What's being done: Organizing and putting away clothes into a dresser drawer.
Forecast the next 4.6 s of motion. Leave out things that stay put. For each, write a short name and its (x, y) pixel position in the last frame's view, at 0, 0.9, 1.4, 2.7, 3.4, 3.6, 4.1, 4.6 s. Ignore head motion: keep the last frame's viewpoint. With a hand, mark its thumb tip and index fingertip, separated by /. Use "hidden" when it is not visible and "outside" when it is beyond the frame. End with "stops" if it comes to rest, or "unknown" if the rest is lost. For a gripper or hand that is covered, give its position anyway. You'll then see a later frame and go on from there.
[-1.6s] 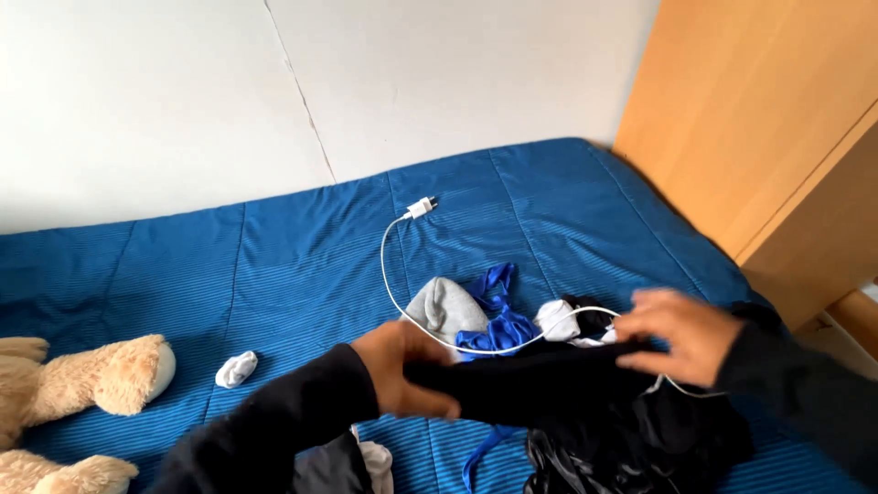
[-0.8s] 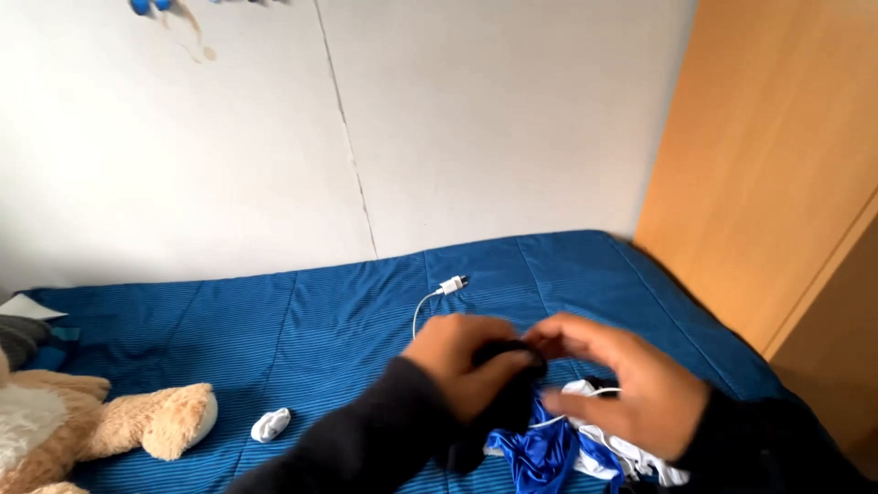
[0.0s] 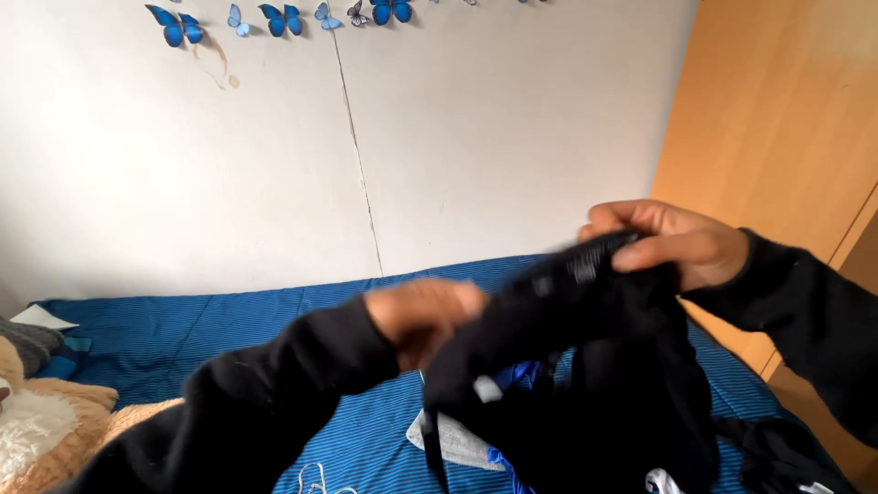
black sports bra: (590, 360) (536, 410) (550, 347) (482, 387) outside outside outside outside
left hand: (470, 296)/(505, 312) (385, 369)/(405, 345) (359, 293)/(395, 303) (478, 396)/(457, 376) outside outside outside/(309, 476) outside
right hand: (628, 269)/(630, 248) (624, 383)/(648, 370) (676, 303)/(671, 305) (596, 409)/(564, 411) outside outside outside outside

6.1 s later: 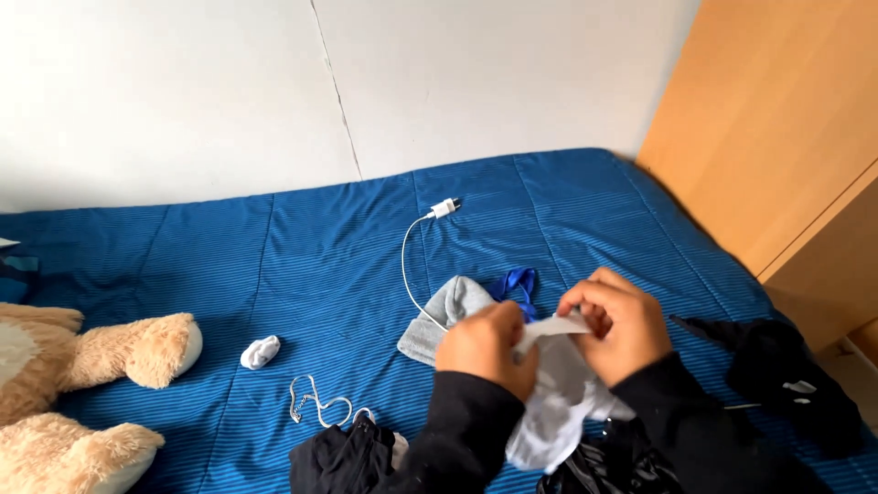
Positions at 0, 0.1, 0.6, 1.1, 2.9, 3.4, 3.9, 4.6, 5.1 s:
black sports bra: (346, 457) (346, 457) (346, 457) (346, 457) (346, 457) (346, 457) (346, 457) outside (542, 388)
white sports bra: (556, 391) (549, 371) (539, 387) (524, 349) outside outside outside outside (571, 361)
left hand: (529, 347)/(514, 338) (492, 336)/(485, 328) (389, 375)/(411, 367) (464, 351)/(470, 345) outside/(435, 493) unknown
right hand: (574, 324)/(572, 312) (589, 312)/(582, 302) (675, 354)/(646, 344) (594, 331)/(568, 325) outside/(525, 488) outside outside outside (601, 391)/(552, 379)

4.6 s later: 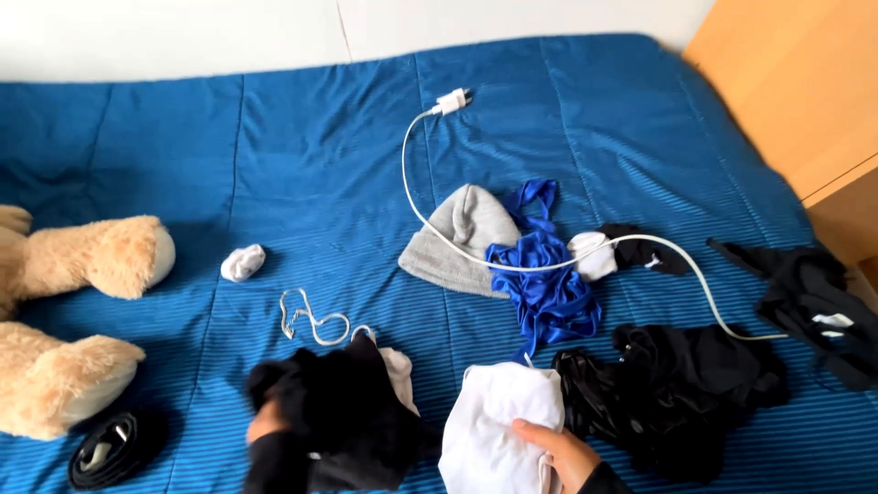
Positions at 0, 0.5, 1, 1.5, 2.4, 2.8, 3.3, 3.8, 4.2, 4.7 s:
black sports bra: (327, 401) (585, 335) outside outside outside outside outside outside outside outside
white sports bra: (502, 428) (602, 283) outside outside outside outside outside outside outside outside
left hand: (297, 407)/(283, 379) (602, 372)/(540, 295) outside outside outside outside outside outside outside outside
right hand: (520, 424)/(500, 420) (635, 321)/(575, 304) outside outside outside outside outside outside outside outside

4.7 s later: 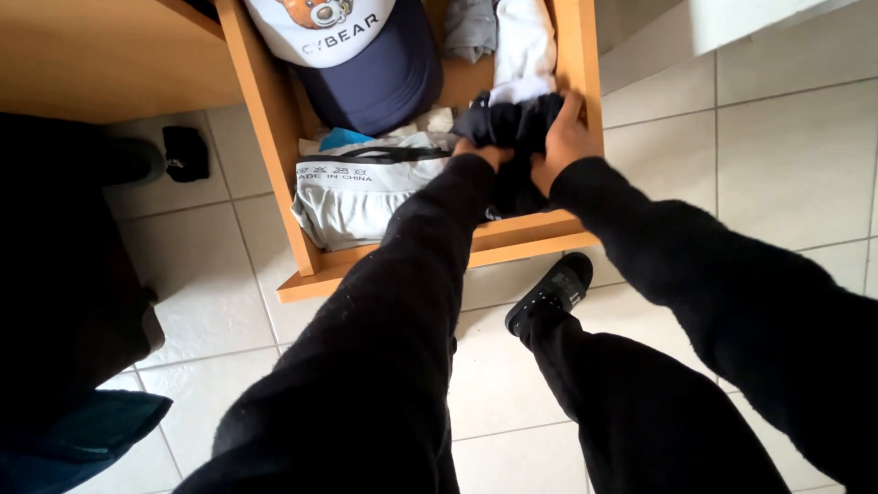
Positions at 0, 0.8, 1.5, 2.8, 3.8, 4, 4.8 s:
black sports bra: (514, 148) (513, 170) hidden hidden hidden hidden hidden
white sports bra: (521, 91) (515, 111) hidden hidden hidden hidden hidden
left hand: (513, 150)/(481, 138) (510, 188)/(497, 146) outside unknown
right hand: (538, 151)/(574, 86) (523, 191)/(500, 129) unknown

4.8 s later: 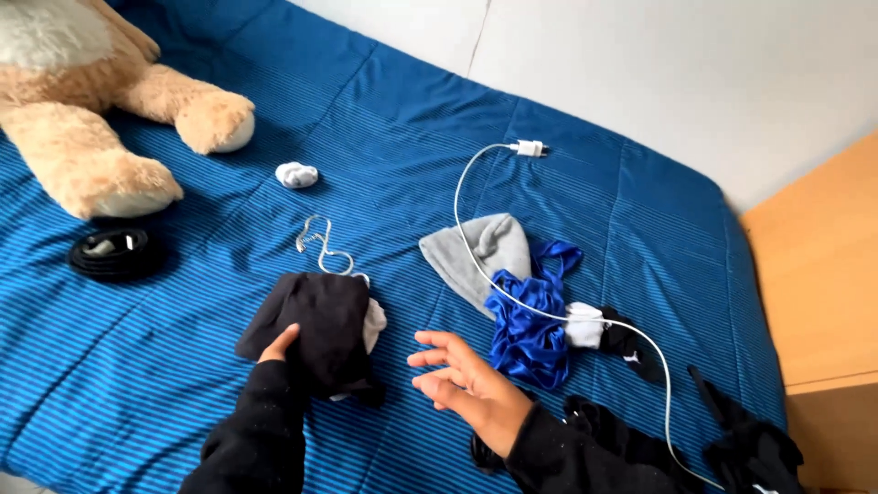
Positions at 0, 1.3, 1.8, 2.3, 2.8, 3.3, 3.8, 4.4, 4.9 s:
folded charcoal and pale pink garments: (318, 329) hidden outside outside outside outside outside outside outside

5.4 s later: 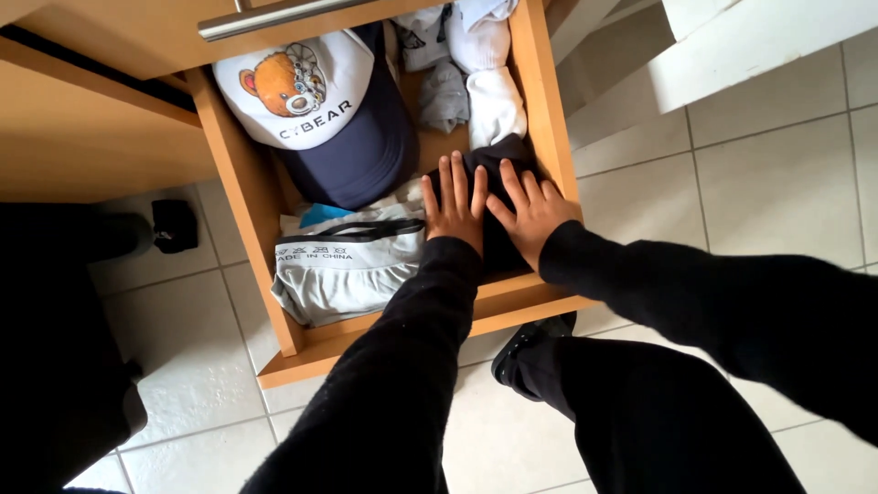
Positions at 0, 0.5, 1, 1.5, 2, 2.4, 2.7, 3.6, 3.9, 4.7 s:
folded charcoal and pale pink garments: (491, 206) (487, 191) (494, 195) (493, 199) (494, 260) (494, 260) hidden hidden hidden hidden
left hand: (480, 205)/(479, 164) (488, 240)/(471, 196) (486, 252)/(470, 209) (493, 203)/(487, 153) (419, 340)/(302, 214) unknown
right hand: (512, 225)/(488, 191) (523, 255)/(496, 207) (498, 277)/(512, 260) (508, 212)/(496, 154) (471, 297)/(522, 142) unknown

